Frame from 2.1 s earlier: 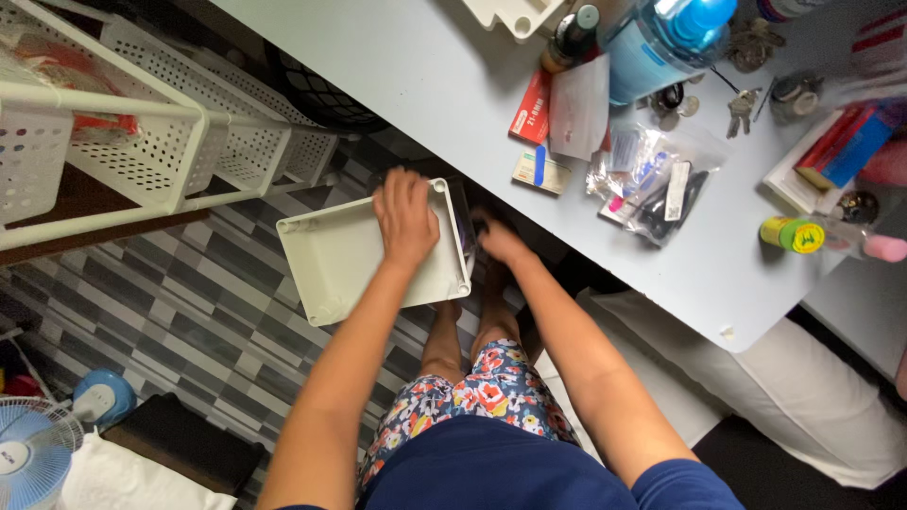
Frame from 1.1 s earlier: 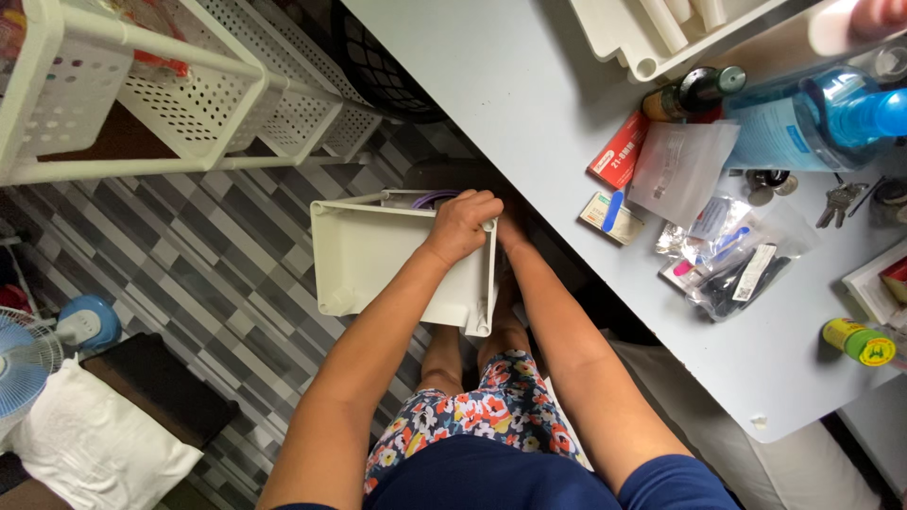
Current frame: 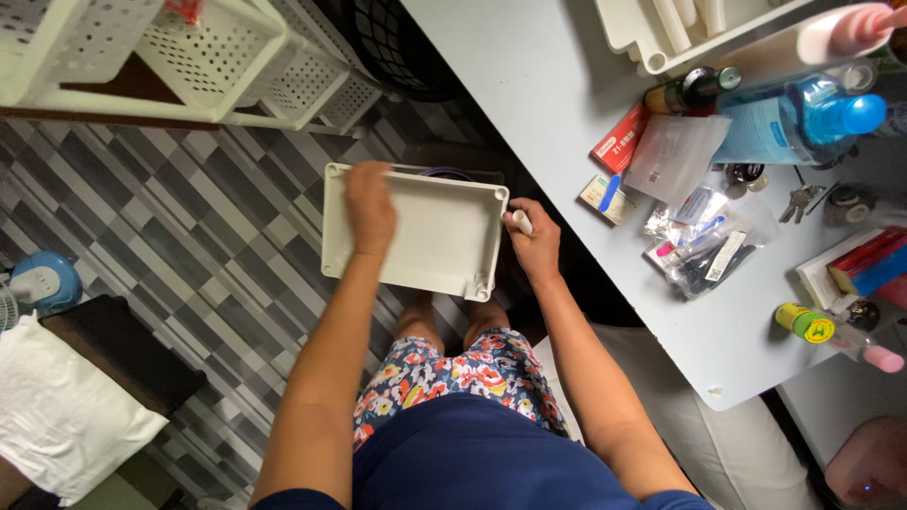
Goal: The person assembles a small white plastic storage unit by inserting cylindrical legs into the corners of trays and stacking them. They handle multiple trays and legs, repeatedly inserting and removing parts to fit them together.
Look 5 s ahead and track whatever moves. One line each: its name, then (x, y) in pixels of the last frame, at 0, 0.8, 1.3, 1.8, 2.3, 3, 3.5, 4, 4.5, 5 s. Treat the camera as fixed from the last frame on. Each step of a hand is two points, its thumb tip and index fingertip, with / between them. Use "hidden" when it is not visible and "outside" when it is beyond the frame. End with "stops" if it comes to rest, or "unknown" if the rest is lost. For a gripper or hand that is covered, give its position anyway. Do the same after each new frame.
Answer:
white plastic tray: (414, 232) (426, 233) (455, 225) (417, 212) (438, 168) (526, 81) stops
white plastic tray: (396, 174) (396, 174) (390, 256) hidden hidden (455, 213) (455, 213) (455, 213) (455, 213) (440, 209)
white cylindrical leg: (522, 221) (435, 226) (552, 75) stops
white cylindrical leg: hidden hidden hidden hidden hidden (512, 273) (507, 260) (507, 259) (504, 257) (494, 268)
white cylindrical leg: hidden hidden (391, 185) (367, 181) stops
white cylindrical leg: hidden hidden hidden hidden hidden hidden (379, 260) (382, 250) (360, 259) (335, 270)
left hand: (382, 184)/(389, 168) (363, 170)/(379, 171) (406, 175)/(398, 185) (351, 212)/(347, 198) (367, 183)/(355, 143) (432, 122)/(419, 105) (374, 286)/(362, 259) (387, 244)/(386, 246) (397, 275)/(381, 260) (453, 281)/(461, 255)
right hand: (505, 215)/(512, 204) (377, 207)/(371, 190) (406, 191)/(398, 191) (390, 140)/(391, 126) (424, 54)/(417, 11) (533, 266)/(529, 266) (506, 274)/(509, 277) (504, 265)/(513, 274) (498, 269)/(509, 281) (485, 256)/(486, 263)

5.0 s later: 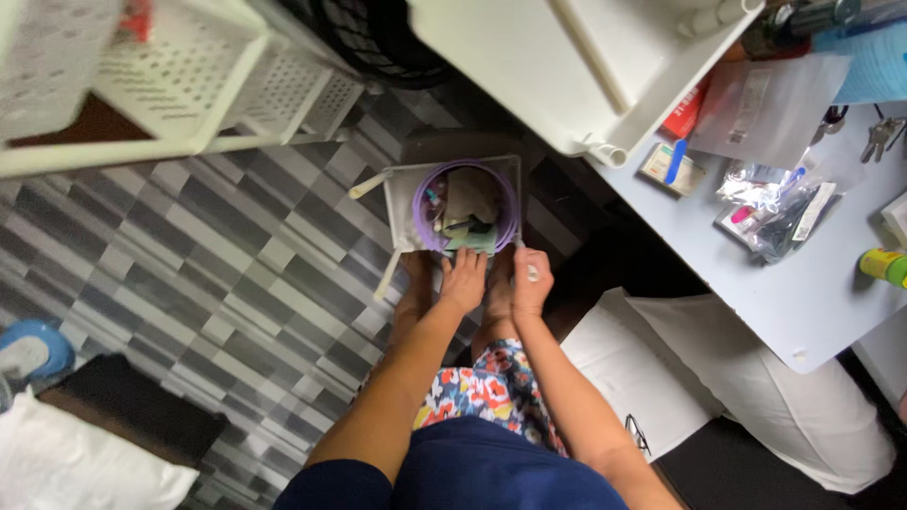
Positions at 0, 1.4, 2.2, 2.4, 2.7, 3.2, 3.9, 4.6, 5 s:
white plastic tray: (451, 205) (465, 233) (462, 250) (460, 237) (456, 221) (463, 220) (491, 229) (479, 179) (479, 179)
round purple basket: (465, 210) (465, 210) (465, 210) (465, 210) (465, 210) (465, 210) (465, 210) (465, 221) (497, 250)
white cylindrical leg: (527, 262) (347, 211) (299, 241) (326, 166) outside (571, 23) stops
white cylindrical leg: (368, 184) (365, 207) (291, 255) (320, 156) outside outside stops
white cylindrical leg: (387, 275) (387, 275) (387, 275) (387, 275) (387, 275) (387, 275) (371, 304) (479, 236) (670, 25)
left hand: (479, 279)/(483, 251) (384, 254)/(374, 240) (396, 250)/(390, 221) (392, 255)/(387, 223) (398, 282)/(389, 245) (399, 259)/(397, 259) (418, 250)/(411, 227) (435, 240)/(422, 218) (452, 275)/(444, 247)
right hand: (517, 250)/(518, 258) (338, 210)/(360, 206) (297, 253)/(301, 232) (307, 179)/(308, 155) outside (460, 153)/(444, 133) (354, 343)/(371, 326) (507, 229)/(516, 217) (683, 109)/(701, 77)

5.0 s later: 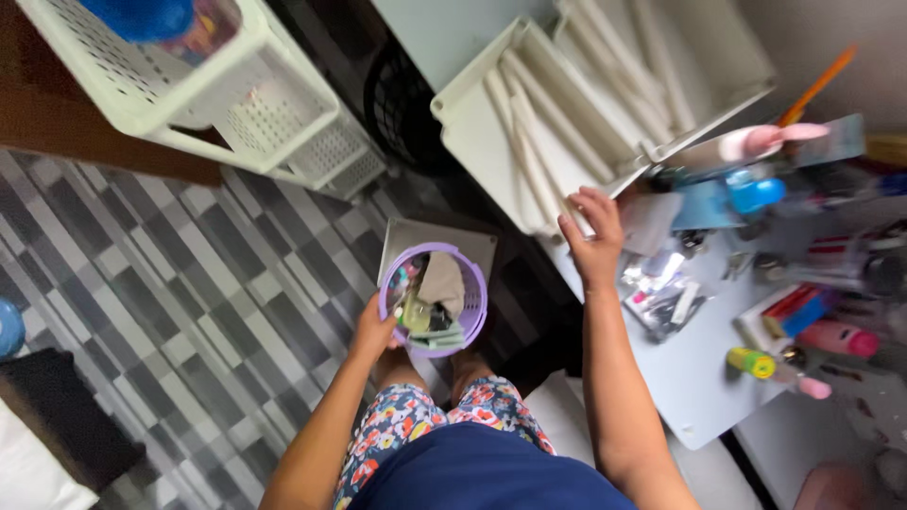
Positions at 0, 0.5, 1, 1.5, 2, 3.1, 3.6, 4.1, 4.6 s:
white plastic tray: (439, 252) (439, 252) (439, 252) (439, 252) (439, 252) (388, 271) (337, 257) (353, 247) (422, 207)
round purple basket: (432, 299) (389, 269) outside (404, 23) stops
white cylindrical leg: (553, 170) (511, 159) (417, 233) stops
left hand: (392, 317)/(390, 293) (343, 304)/(334, 266) (296, 56)/(270, 32) (355, 103)/(317, 84) (390, 250)/(385, 213) (378, 326)/(377, 305) (338, 310)/(332, 309) (351, 324)/(351, 321) (373, 326)/(354, 296)
right hand: (562, 220)/(572, 203) (521, 185)/(524, 170) (408, 200)/(406, 186) (421, 222)/(415, 212) (469, 251)/(433, 252) (433, 306)/(432, 309) (414, 287)/(412, 274) (400, 279)/(419, 254) (453, 293)/(475, 254)

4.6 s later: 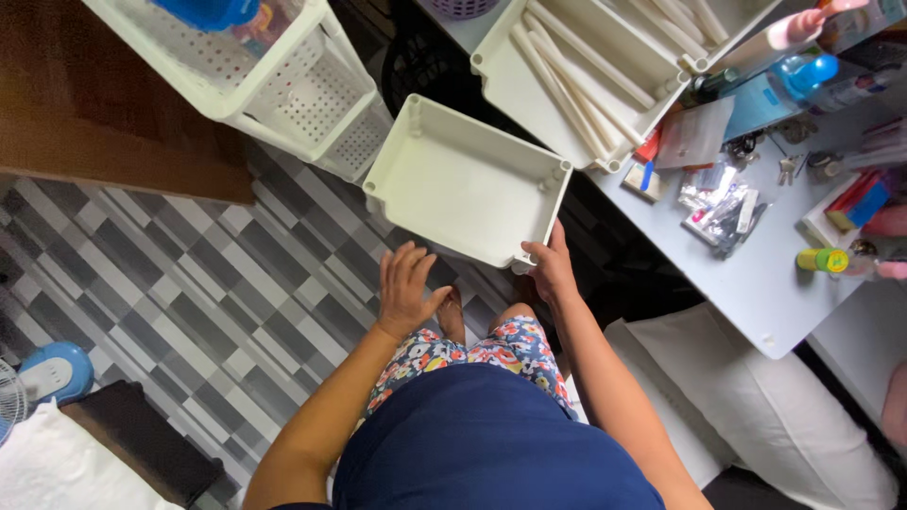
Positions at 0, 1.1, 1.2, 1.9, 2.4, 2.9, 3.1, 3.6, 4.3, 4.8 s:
white plastic tray: (468, 184) (463, 216) (468, 210) (502, 231) (510, 245) (508, 246) (495, 224) (493, 240) (452, 220) (476, 209)
white cylindrical leg: (571, 89) (571, 89) (571, 89) (571, 89) (571, 89) (571, 89) (571, 89) (571, 89) (564, 92) (606, 95)
white cylindrical leg: (588, 88) (598, 92) (594, 84) (450, 137) (310, 144) (326, 127) (309, 129) (285, 151) (227, 143) (293, 117)
left hand: (447, 289)/(427, 257) (391, 269)/(377, 226) (394, 269)/(372, 216) (416, 265)/(390, 190) (410, 267)/(403, 189) (419, 244)/(391, 204) (413, 230)/(390, 195) (416, 249)/(385, 197) (368, 252)/(342, 216) (389, 226)/(361, 188)
right hand: (525, 250)/(540, 213) (594, 125)/(596, 102) (598, 112)/(600, 89) (470, 95)/(459, 142) (396, 155)/(422, 167) (386, 128)/(398, 150) (381, 139)/(391, 142) (390, 148)/(402, 168) (565, 133)/(569, 120) (556, 118)/(552, 141)

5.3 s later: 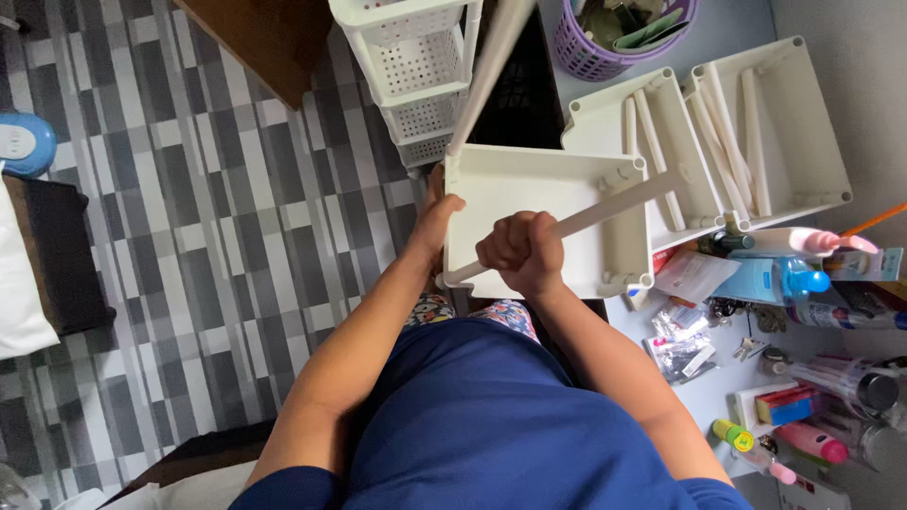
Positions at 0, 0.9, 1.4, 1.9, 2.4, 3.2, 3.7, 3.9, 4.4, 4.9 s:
white plastic tray: (547, 221) (550, 224) (504, 207) (514, 218) (526, 274) (550, 264) (550, 266) (549, 266) (540, 267) (533, 266)
white cylindrical leg: (631, 127) (631, 127) (631, 127) (703, 121) outside outside outside outside outside (718, 233)
white cylindrical leg: (564, 228) (506, 248) (415, 226) (386, 246) (417, 243) (456, 289) (463, 294) (461, 292) (455, 289) (432, 279)
white cylindrical leg: (489, 71) (512, 79) (428, 68) (421, 79) (500, 120) (502, 153) (507, 157) (502, 156) (489, 155) (473, 150)
left hand: (461, 201)/(454, 156) (481, 250)/(495, 229) (429, 209)/(430, 167) (432, 214)/(438, 175) (456, 239)/(470, 208) (482, 249)/(492, 214) (483, 251)/(490, 211) (481, 250)/(488, 210) (475, 250)/(481, 212) (465, 248)/(472, 207)
right hand: (550, 216)/(528, 256) (465, 282)/(457, 265) (622, 193)/(633, 176) (637, 189)/(645, 172) (695, 200)/(713, 188) (785, 243)/(753, 260) (790, 248)/(750, 264) (772, 244)/(735, 260) (723, 232)/(696, 251) (695, 185)/(691, 169)

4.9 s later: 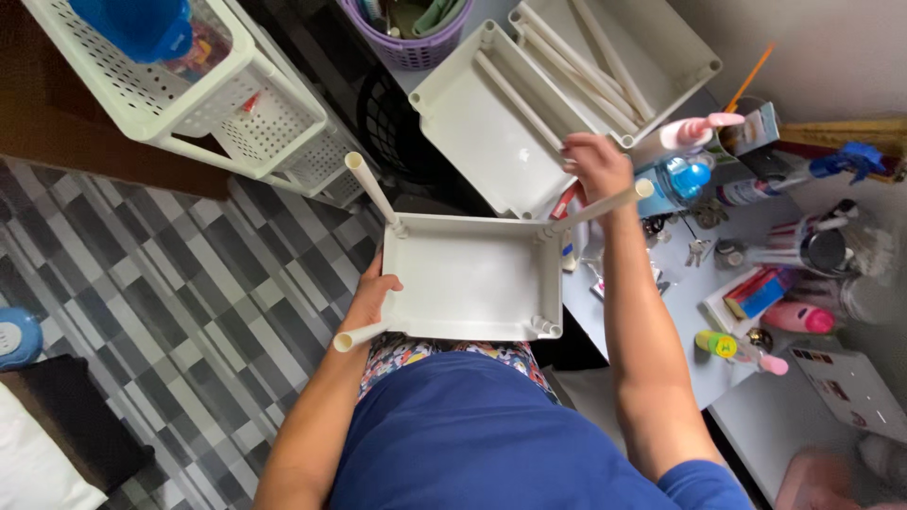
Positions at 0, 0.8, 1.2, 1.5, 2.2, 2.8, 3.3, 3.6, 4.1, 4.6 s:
white plastic tray: (503, 120) (503, 120) (503, 120) (503, 120) (503, 120) (503, 120) (503, 120) (503, 120) (484, 142) (504, 146)
white plastic tray: (472, 278) (465, 275) (472, 269) (476, 278) (481, 300) (482, 297) (476, 296) (383, 267) (363, 278) (358, 281)
white cylindrical leg: (598, 210) (593, 216) (617, 218) (624, 233) (597, 233) (612, 241) (537, 199) (381, 116) (384, 146) (389, 157)
white cylindrical leg: (361, 334) (357, 330) (375, 330) (371, 329) (379, 398) (401, 413) (290, 412) (239, 414) (260, 391) (252, 383)
white cylindrical leg: (520, 102) (595, 63) (701, 251) (651, 388) (646, 402) (636, 393) (558, 416) (477, 278) (474, 256) (471, 266)
white cylindrical leg: (373, 190) (375, 187) (384, 174) (381, 177) (353, 252) (363, 268) (277, 250) (169, 271) (195, 269) (195, 259)
left hand: (397, 285)/(395, 241) (392, 280)/(392, 237) (405, 263)/(401, 235) (408, 272)/(406, 241) (415, 319)/(425, 298) (420, 315)/(428, 303) (396, 310)/(412, 300) (313, 303)/(331, 291) (295, 314)/(307, 301) (291, 309)/(304, 298)
right hand: (581, 157)/(574, 142) (577, 151)/(586, 121) (651, 240)/(660, 237) (642, 352)/(621, 359) (619, 369)/(603, 375) (610, 351)/(602, 362) (711, 377)/(679, 343) (517, 261)/(530, 234) (527, 207)/(555, 201) (571, 212)/(572, 204)

